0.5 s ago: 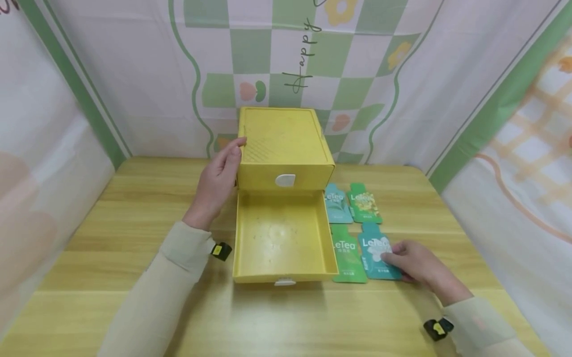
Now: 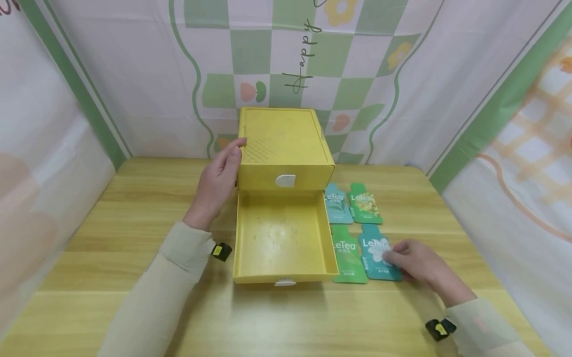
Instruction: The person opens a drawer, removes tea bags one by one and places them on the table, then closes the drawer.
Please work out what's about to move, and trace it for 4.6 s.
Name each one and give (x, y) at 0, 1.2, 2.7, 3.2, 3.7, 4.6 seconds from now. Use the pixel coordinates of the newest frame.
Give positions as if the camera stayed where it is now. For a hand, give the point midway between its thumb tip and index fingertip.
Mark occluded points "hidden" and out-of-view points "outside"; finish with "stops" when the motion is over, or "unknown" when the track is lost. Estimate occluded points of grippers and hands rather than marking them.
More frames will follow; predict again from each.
yellow drawer with white handle: (284, 240) (284, 240) (283, 239) (284, 230) (283, 223) (276, 210)
right hand: (402, 253) (337, 243) (299, 278) (303, 259) (302, 242) (298, 212)

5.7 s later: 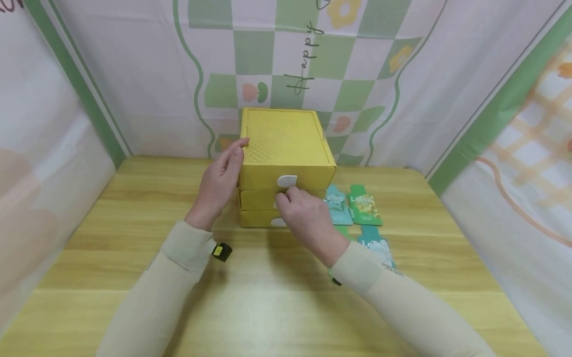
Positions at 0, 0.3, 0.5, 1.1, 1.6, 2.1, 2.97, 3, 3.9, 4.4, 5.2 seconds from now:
yellow drawer with white handle: (272, 219) (272, 219) (272, 219) (270, 219) (270, 219) (271, 222) (277, 228) (277, 229) (280, 237) (281, 242) (281, 246)
right hand: (296, 199) (298, 201) (295, 210) (295, 221) (294, 221) (295, 224) (295, 238) (295, 239) (296, 257) (296, 268) (298, 279)

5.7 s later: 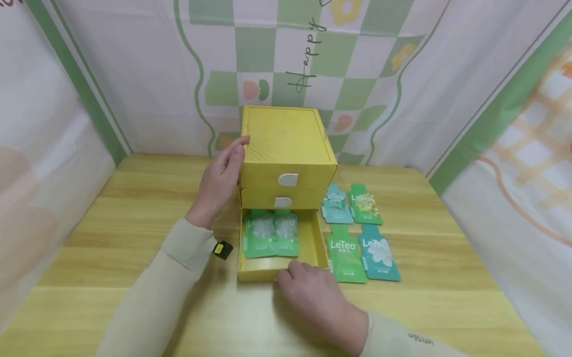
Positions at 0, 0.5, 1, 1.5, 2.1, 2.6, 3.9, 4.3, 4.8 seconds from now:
light green tea bag: (260, 235) (260, 235) (260, 235) (260, 235) (258, 239) (258, 236) (317, 255) (353, 259) (361, 280)
right hand: (299, 282) (301, 285) (303, 288) (290, 244) (284, 239) (276, 243) (343, 266) (378, 272) (382, 290)

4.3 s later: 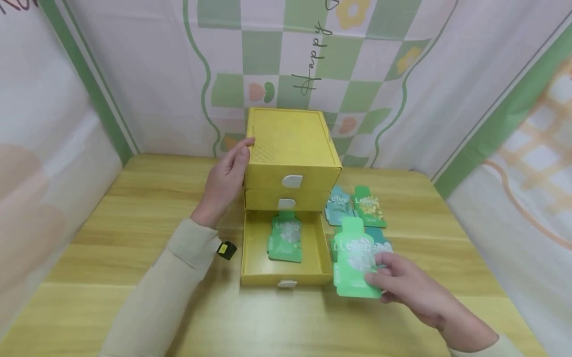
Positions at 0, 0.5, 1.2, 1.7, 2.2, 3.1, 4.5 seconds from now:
light green tea bag: (357, 260) (364, 282) (363, 308) (364, 315) (362, 322) stops
right hand: (382, 275) (386, 294) (385, 320) (385, 328) (384, 333) (383, 333) (333, 248)

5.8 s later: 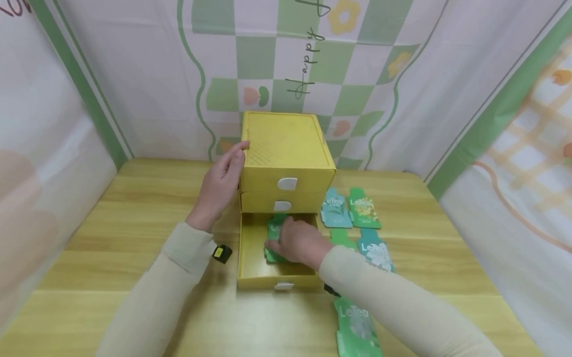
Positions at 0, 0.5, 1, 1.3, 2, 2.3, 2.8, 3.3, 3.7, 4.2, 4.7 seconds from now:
light green tea bag: (276, 239) (276, 240) (278, 244) (287, 247) (338, 254) (364, 267) (382, 291) (393, 310) (394, 320) stops
right hand: (290, 232) (294, 239) (298, 233) (307, 234) (359, 248) (385, 273) (399, 292) (412, 310) (416, 319) stops

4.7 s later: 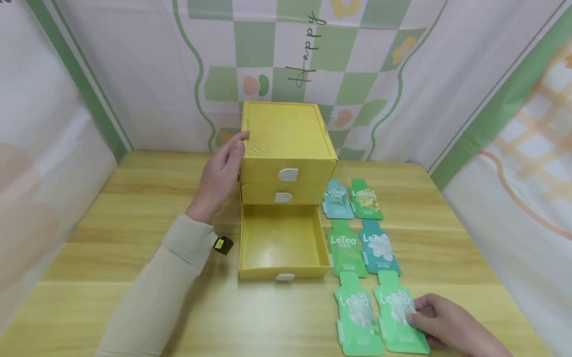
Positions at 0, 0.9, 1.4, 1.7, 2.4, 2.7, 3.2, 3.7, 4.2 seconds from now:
yellow drawer with white handle: (284, 244) (284, 244) (284, 244) (284, 244) (283, 244) (283, 244) (282, 240) (282, 234) (282, 226)
light green tea bag: (399, 314) (394, 297) stops
right hand: (418, 314) (389, 274) (314, 275) (297, 280) (297, 279) (300, 278) (298, 269) (300, 257) (302, 243)

